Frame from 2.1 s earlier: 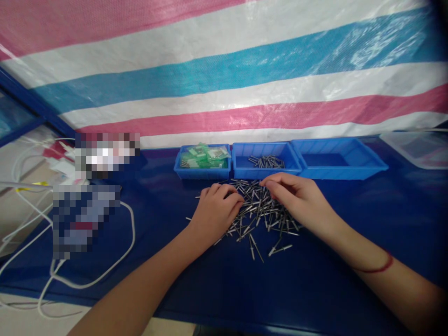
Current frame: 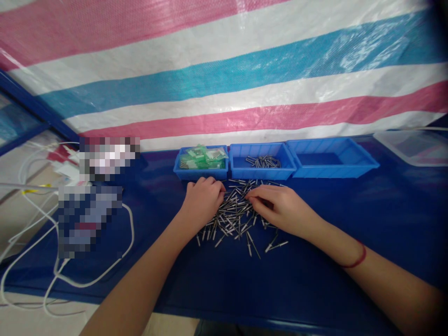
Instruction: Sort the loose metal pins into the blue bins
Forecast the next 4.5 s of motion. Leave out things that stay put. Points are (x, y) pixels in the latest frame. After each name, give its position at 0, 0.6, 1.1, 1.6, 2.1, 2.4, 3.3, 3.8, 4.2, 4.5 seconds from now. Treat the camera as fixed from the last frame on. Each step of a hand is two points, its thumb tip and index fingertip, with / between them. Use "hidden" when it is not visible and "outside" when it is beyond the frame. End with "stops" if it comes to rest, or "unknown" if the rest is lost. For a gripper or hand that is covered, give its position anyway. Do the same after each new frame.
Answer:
left hand: (224, 193)/(223, 194) (224, 191)/(223, 192) (247, 196)/(244, 196) (254, 200)/(253, 199) (247, 197)/(246, 193) (246, 194)/(242, 183) (218, 188)/(218, 190) (246, 197)/(247, 198) (250, 202)/(250, 204) (249, 201)/(247, 200)
right hand: (254, 201)/(246, 203) (254, 201)/(246, 203) (253, 194)/(252, 196) (253, 198)/(252, 198) (257, 196)/(248, 193) (255, 191)/(248, 194) (267, 172)/(259, 180) (251, 195)/(252, 196) (252, 197)/(248, 197) (254, 198)/(246, 194)

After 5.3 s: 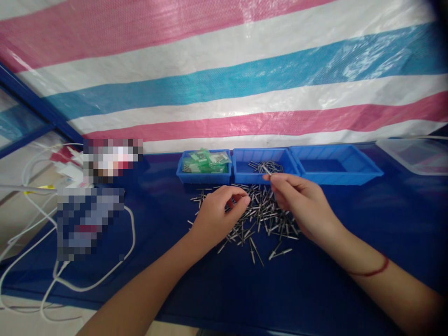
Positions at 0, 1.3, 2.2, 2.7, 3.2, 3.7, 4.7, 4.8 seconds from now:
left hand: (248, 200)/(248, 199) (193, 202)/(195, 200) (202, 200)/(198, 202) (228, 207)/(227, 210) (232, 209)/(232, 213) (235, 212)/(234, 214) (249, 208)/(247, 207) (250, 208)/(248, 207)
right hand: (273, 177)/(264, 180) (273, 189)/(264, 187) (276, 196)/(279, 199) (279, 195)/(281, 199) (280, 199)/(281, 201) (280, 198)/(275, 196) (251, 208)/(249, 219) (251, 209)/(248, 218)

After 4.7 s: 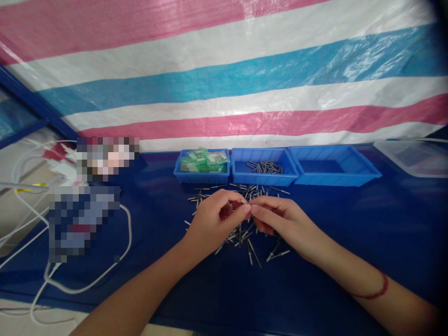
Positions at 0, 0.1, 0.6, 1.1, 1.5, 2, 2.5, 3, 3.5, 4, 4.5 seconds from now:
metal pin: (246, 203) (247, 203) (249, 203) (260, 187) hidden hidden hidden hidden hidden hidden hidden
left hand: (248, 209)/(245, 208) (248, 209)/(246, 208) (246, 208)/(247, 204) (243, 204)/(244, 193) (247, 215)/(251, 215) (249, 218)/(250, 217) (249, 220)/(250, 220) (251, 219)/(251, 213) (253, 217)/(248, 221) (249, 216)/(248, 218) (247, 208)/(244, 208)
right hand: (249, 209)/(247, 219) (249, 210)/(246, 219) (254, 210)/(255, 206) (270, 190)/(273, 189) (287, 173)/(278, 166) (268, 208)/(261, 209) (265, 204)/(262, 207) (263, 213)/(251, 214) (253, 213)/(253, 212) (256, 219)/(245, 213) (256, 209)/(245, 208)

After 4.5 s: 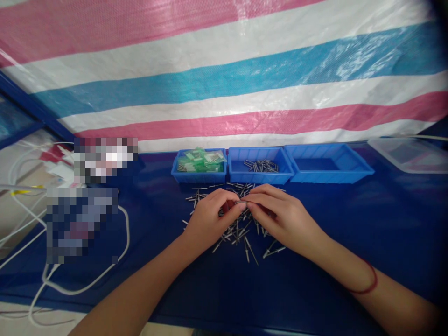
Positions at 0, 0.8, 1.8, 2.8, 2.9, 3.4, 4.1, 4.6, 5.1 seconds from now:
left hand: (243, 206)/(240, 207) (252, 220)/(247, 217) (247, 205)/(245, 205) (243, 203)/(242, 204) (243, 202)/(242, 203) (229, 196)/(231, 191) (206, 188)/(205, 189) (214, 196)/(214, 195) (238, 206)/(237, 197)
right hand: (252, 207)/(241, 207) (258, 190)/(251, 195) (249, 201)/(247, 202) (252, 203)/(243, 202) (251, 203)/(244, 206) (284, 160)/(277, 172) (296, 224)/(288, 230) (284, 221)/(280, 230) (274, 222)/(273, 227)

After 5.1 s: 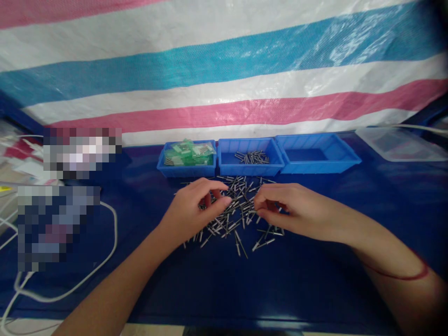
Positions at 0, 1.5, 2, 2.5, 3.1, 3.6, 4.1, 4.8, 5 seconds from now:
pile of loose metal pins: (237, 211) (237, 211) (237, 211) (237, 211) (237, 211) (237, 211) (215, 208) (223, 200) (223, 204)
metal pin: hidden (240, 201) (256, 167) hidden hidden hidden hidden hidden hidden
left hand: (226, 201)/(226, 192) (234, 204)/(237, 204) (230, 203)/(234, 185) (229, 207)/(236, 202) (192, 217)/(184, 183) unknown
right hand: (264, 215)/(262, 221) (242, 209)/(245, 206) (258, 173)/(263, 170) (270, 162)/(269, 156) (265, 241)/(265, 195) (260, 277)/(249, 200) (243, 266)/(227, 201) (240, 211)/(231, 206) (242, 219)/(232, 205)

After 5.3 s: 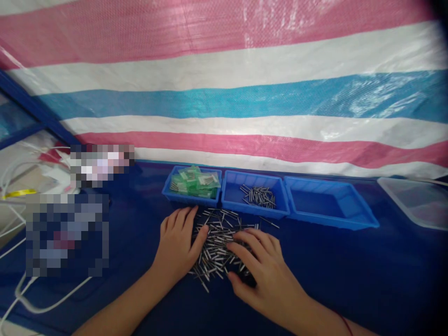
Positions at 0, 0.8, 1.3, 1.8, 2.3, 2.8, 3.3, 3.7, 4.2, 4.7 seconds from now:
pile of loose metal pins: (219, 245) (231, 235) (233, 242) (238, 237) stops
long thin metal pin: hidden hidden hidden (233, 256) (231, 255) (234, 252) (322, 191) (319, 204) (316, 221) (316, 221)
left hand: (202, 227)/(198, 208) (204, 241)/(207, 207) (195, 246)/(207, 212) (230, 262)/(232, 257) (223, 254)/(227, 254) (221, 252)/(226, 253) (226, 263)/(224, 260) (201, 289)/(200, 283) (213, 252)/(210, 256) (227, 230)/(229, 233)
right hand: (234, 271)/(227, 249) (208, 315)/(207, 259) (231, 269)/(223, 268) (238, 263)/(235, 259) (236, 260)/(230, 258) (242, 260)/(241, 258) (336, 200)/(332, 195) (319, 206)/(324, 196) (247, 229)/(245, 230) (235, 225)/(233, 227)

